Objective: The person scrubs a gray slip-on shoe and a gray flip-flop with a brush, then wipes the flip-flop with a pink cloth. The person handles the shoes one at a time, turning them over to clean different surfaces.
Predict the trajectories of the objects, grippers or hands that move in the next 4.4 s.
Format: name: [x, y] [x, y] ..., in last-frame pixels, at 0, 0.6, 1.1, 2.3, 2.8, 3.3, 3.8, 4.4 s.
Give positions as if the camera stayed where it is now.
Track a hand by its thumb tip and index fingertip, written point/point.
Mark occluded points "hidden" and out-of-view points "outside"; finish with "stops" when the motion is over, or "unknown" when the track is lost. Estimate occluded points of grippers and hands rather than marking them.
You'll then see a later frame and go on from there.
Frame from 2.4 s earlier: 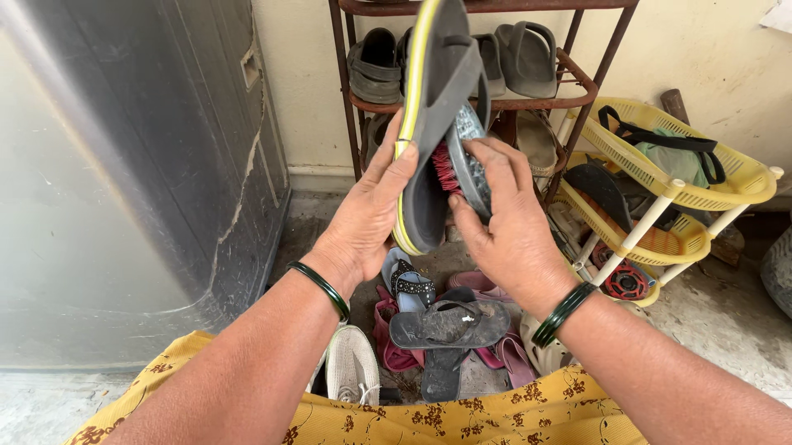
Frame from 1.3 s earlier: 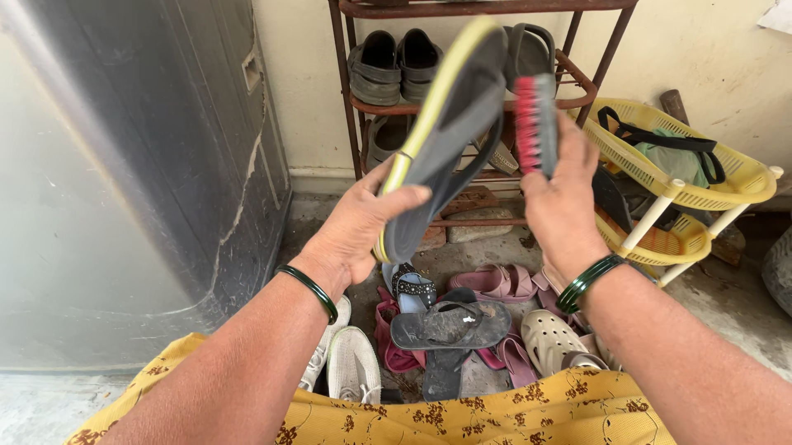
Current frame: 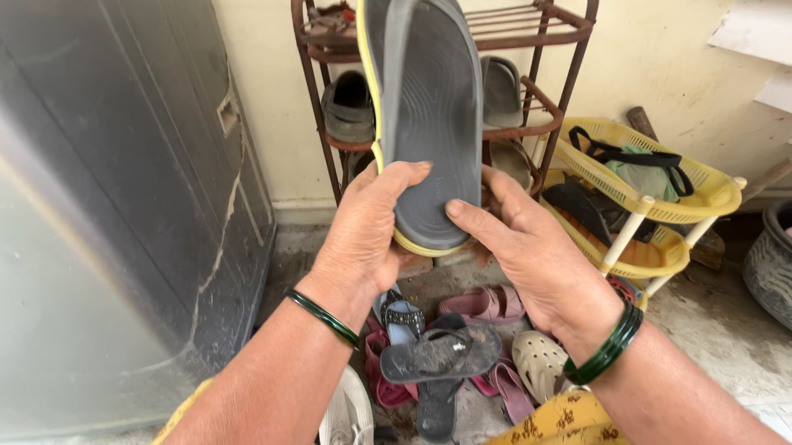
gray flip-flop with yellow-edged sole: [427, 111] [543, 3] [498, 31] [478, 1] [478, 1] [478, 1] hidden hidden
oval scrub brush with red and black bristles: hidden [445, 134] [475, 120] [440, 145] [394, 297] [376, 407] [391, 386] [455, 368]
left hand: [421, 158]/[427, 154] [452, 129]/[421, 74] [481, 117]/[463, 62] [453, 138]/[437, 97] [400, 291]/[387, 249] [378, 395]/[375, 356] [397, 353]/[392, 346] [429, 342]/[423, 340]
right hand: [455, 208]/[452, 178] [548, 49]/[547, 44] [523, 37]/[520, 44] [474, 129]/[489, 56] [411, 346]/[391, 261] [385, 440]/[380, 362] [397, 420]/[395, 363] [448, 368]/[456, 371]

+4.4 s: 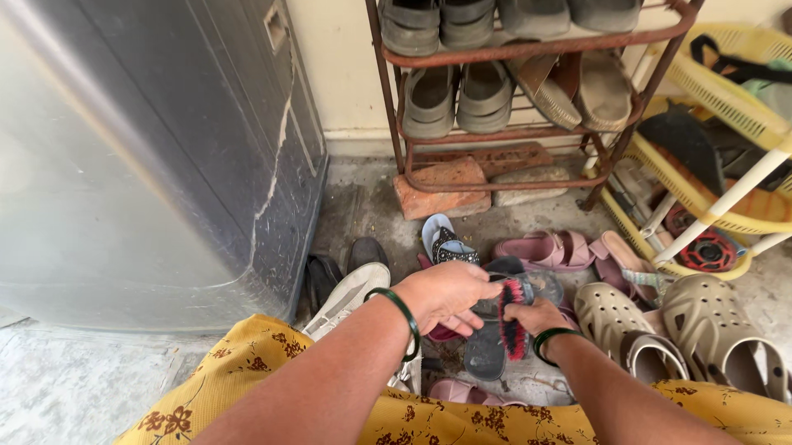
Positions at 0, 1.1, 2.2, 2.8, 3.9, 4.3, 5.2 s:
oval scrub brush with red and black bristles: [516, 315] [515, 267] [612, 185] [495, 185] [548, 160] [547, 147] [551, 152]
dusty dark gray flip-flop: [497, 294] [496, 250] [502, 147] [506, 132] [513, 156] [517, 161] [532, 199]
left hand: [501, 287]/[490, 284] [487, 234]/[477, 244] [429, 145]/[490, 173] [433, 142]/[476, 167] [449, 152]/[492, 184] [451, 151]/[498, 179] [473, 172]/[518, 205]
right hand: [508, 314]/[516, 317] [512, 260]/[508, 251] [626, 134]/[623, 132] [493, 231]/[505, 168] [543, 199]/[545, 133] [550, 186]/[554, 121] [552, 190]/[560, 124]

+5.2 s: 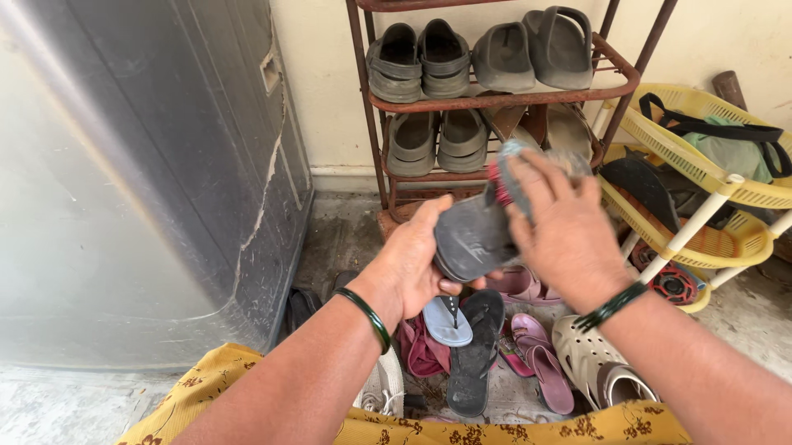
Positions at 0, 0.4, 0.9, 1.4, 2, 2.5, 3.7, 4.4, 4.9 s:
oval scrub brush with red and black bristles: [509, 179] [492, 175] [504, 176] [512, 182] [487, 198] [461, 193] [541, 157] [499, 168] [477, 183]
dusty dark gray flip-flop: [495, 220] [490, 197] [476, 174] [473, 156] [473, 159] [458, 142] [499, 179] [481, 164] [490, 177]
left hand: [444, 195]/[483, 224] [427, 185]/[466, 206] [417, 177]/[463, 200] [424, 177]/[451, 173] [429, 177]/[447, 170] [449, 196]/[395, 171] [481, 224]/[424, 181] [467, 211]/[456, 188] [448, 200]/[455, 187]
right hand: [511, 211]/[515, 156] [500, 216]/[493, 157] [512, 213]/[501, 158] [516, 221]/[503, 165] [493, 234]/[485, 174] [476, 237]/[461, 178] [546, 196]/[533, 139] [502, 219]/[492, 159] [489, 234]/[476, 175]

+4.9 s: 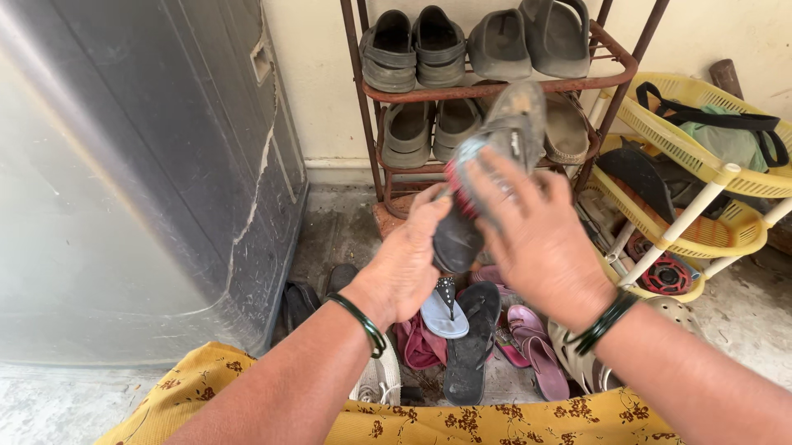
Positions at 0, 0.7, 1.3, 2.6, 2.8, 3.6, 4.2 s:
oval scrub brush with red and black bristles: [476, 179] [516, 178] [514, 180] [496, 190] [465, 216] [461, 204] [467, 193]
dusty dark gray flip-flop: [490, 173] [483, 180] [485, 192] [470, 184] [450, 173] [442, 156] [440, 150]
left hand: [448, 196]/[454, 183] [445, 201]/[460, 185] [457, 208]/[473, 185] [449, 213]/[449, 187] [433, 203]/[441, 173] [401, 177]/[420, 161] [386, 171]/[421, 161]
right hand: [489, 231]/[476, 171] [513, 206]/[518, 150] [507, 213]/[528, 170] [495, 211]/[510, 186] [465, 239]/[481, 214] [476, 253]/[466, 190] [493, 254]/[468, 201]

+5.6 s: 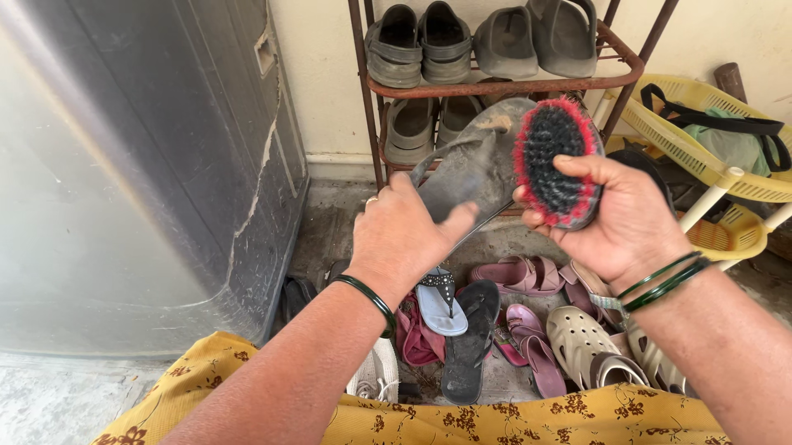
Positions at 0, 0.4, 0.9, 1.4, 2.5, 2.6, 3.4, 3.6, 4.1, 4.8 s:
oval scrub brush with red and black bristles: [557, 163] [571, 168] [535, 168] [491, 188] [514, 192] [532, 184] [514, 192] [496, 203] [483, 210] [538, 177]
dusty dark gray flip-flop: [468, 179] [444, 189] [446, 200] [438, 199] [444, 223] [453, 218] [428, 195] [430, 194] [431, 198] [448, 207]
left hand: [474, 210]/[404, 189] [421, 195]/[379, 182] [426, 199]/[397, 191] [415, 198]/[388, 190] [418, 212]/[396, 199] [424, 213]/[401, 196] [403, 196]/[379, 179] [404, 196]/[378, 177] [407, 198]/[382, 179] [419, 204]/[403, 175]
right hand: [563, 160]/[540, 146] [565, 143]/[593, 129] [510, 196]/[515, 152] [479, 227]/[478, 182] [499, 226]/[499, 188] [510, 214]/[513, 176] [495, 230]/[497, 190] [483, 242]/[483, 203] [475, 247]/[475, 206] [515, 211]/[520, 171]

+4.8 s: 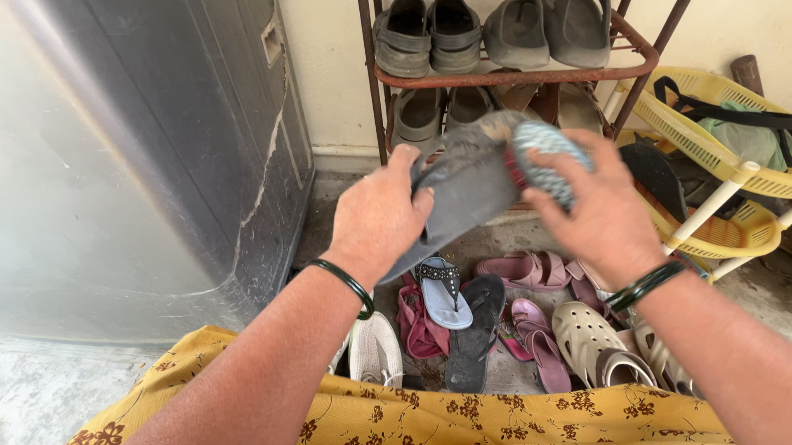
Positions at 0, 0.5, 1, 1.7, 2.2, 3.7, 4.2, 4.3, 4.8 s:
oval scrub brush with red and black bristles: [548, 164] [556, 160] [548, 165] [550, 177] [528, 177] [582, 168] [588, 164] [590, 164] [523, 174]
dusty dark gray flip-flop: [455, 195] [458, 209] [453, 212] [444, 217] [450, 222] [473, 192] [482, 206] [486, 213] [459, 231]
left hand: [426, 192]/[410, 162] [435, 208]/[460, 176] [432, 211]/[451, 200] [433, 218]/[447, 212] [434, 218]/[450, 213] [428, 151]/[449, 174] [458, 163]/[508, 195] [477, 180]/[519, 215] [492, 226]/[493, 239]
right hand: [524, 199]/[530, 158] [543, 201]/[544, 158] [550, 213]/[537, 173] [581, 209]/[531, 143] [570, 212]/[510, 161] [619, 142]/[574, 136] [634, 141]/[581, 130] [635, 142]/[581, 129] [520, 217]/[515, 152]

